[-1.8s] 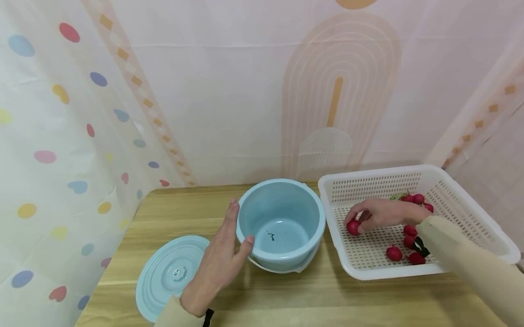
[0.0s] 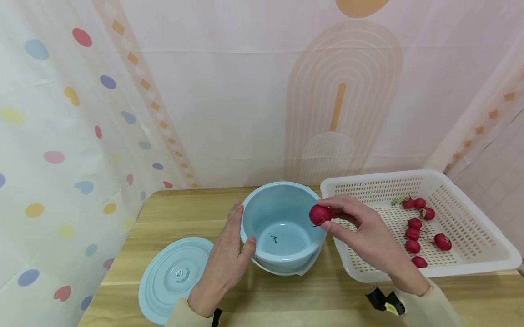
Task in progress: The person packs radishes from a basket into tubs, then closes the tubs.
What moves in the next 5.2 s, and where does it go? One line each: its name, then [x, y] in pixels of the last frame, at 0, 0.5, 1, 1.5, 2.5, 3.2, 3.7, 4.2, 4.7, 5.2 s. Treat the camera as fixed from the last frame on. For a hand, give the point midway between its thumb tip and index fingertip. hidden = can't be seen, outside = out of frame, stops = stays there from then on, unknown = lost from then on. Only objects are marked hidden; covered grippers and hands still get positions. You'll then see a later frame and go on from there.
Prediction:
red radish: [319, 215] [303, 226] [271, 250] stops
red radish: hidden [396, 257] [396, 257] [396, 257] [396, 257] [396, 257] [396, 257] [395, 257] [395, 256] [396, 246]
right hand: [308, 215] [291, 228] [294, 226] [334, 223] [380, 229] [378, 242] [374, 249] [376, 253] [376, 255] [378, 244]

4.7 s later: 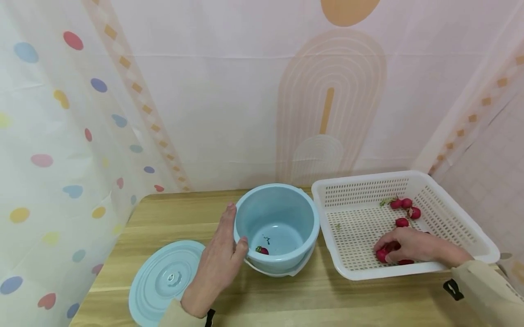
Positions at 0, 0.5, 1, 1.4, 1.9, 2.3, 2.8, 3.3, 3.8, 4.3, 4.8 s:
red radish: [383, 254] [384, 243] [383, 235] [381, 232] [375, 229] [367, 224] [351, 226] [328, 219] [303, 220] [295, 224] [297, 234]
right hand: [366, 254] [367, 242] [369, 233] [370, 230] [362, 229] [354, 224] [339, 226] [316, 219] [289, 221] [281, 224] [288, 221]

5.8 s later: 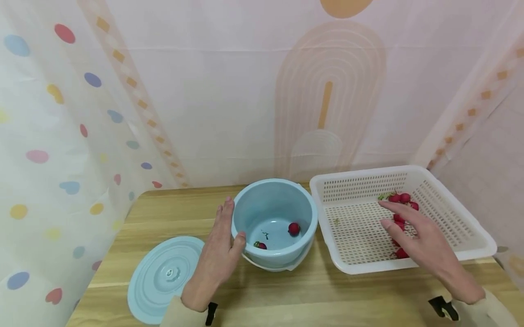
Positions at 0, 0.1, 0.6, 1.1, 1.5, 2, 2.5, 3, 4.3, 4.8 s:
red radish: [399, 240] [399, 240] [399, 240] [399, 240] [399, 240] [399, 240] [397, 240] [399, 233] [391, 222] [377, 219]
right hand: [367, 211] [370, 212] [388, 215] [388, 224] [384, 231] [378, 237] [377, 240] [380, 230] [376, 222] [364, 221]

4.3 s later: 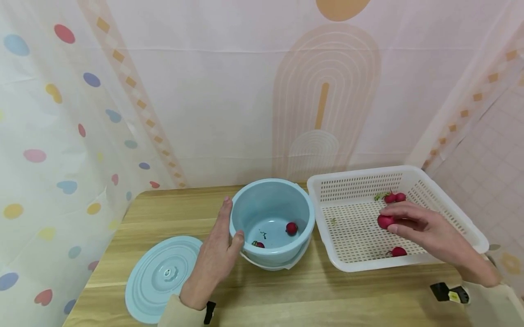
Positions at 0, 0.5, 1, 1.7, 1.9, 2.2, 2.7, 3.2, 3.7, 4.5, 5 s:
red radish: [386, 221] [372, 218] [353, 212] [318, 211] [309, 212] [294, 216] [263, 237] stops
right hand: [372, 221] [360, 220] [342, 214] [306, 213] [297, 213] [282, 216] [273, 220] [283, 224] [314, 223] [366, 216] [380, 226]

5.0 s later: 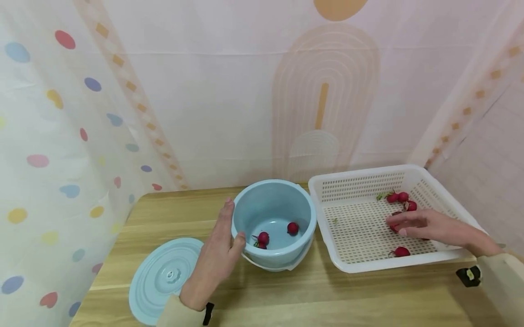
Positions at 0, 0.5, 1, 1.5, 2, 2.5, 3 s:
red radish: [402, 252] [402, 252] [401, 252] [399, 249] [398, 231] [392, 219] [390, 217]
right hand: [382, 226] [382, 240] [383, 248] [382, 246] [383, 228] [380, 218] [379, 217]

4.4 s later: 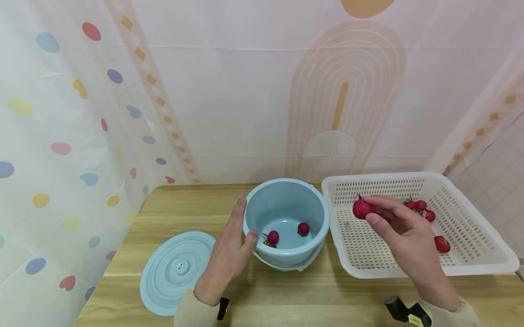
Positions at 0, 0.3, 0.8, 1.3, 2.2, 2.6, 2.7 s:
red radish: [362, 209] [342, 208] [317, 213] [304, 217] hidden hidden hidden
right hand: [353, 210] [332, 209] [304, 216] [289, 221] [292, 224] [310, 231] [318, 229]

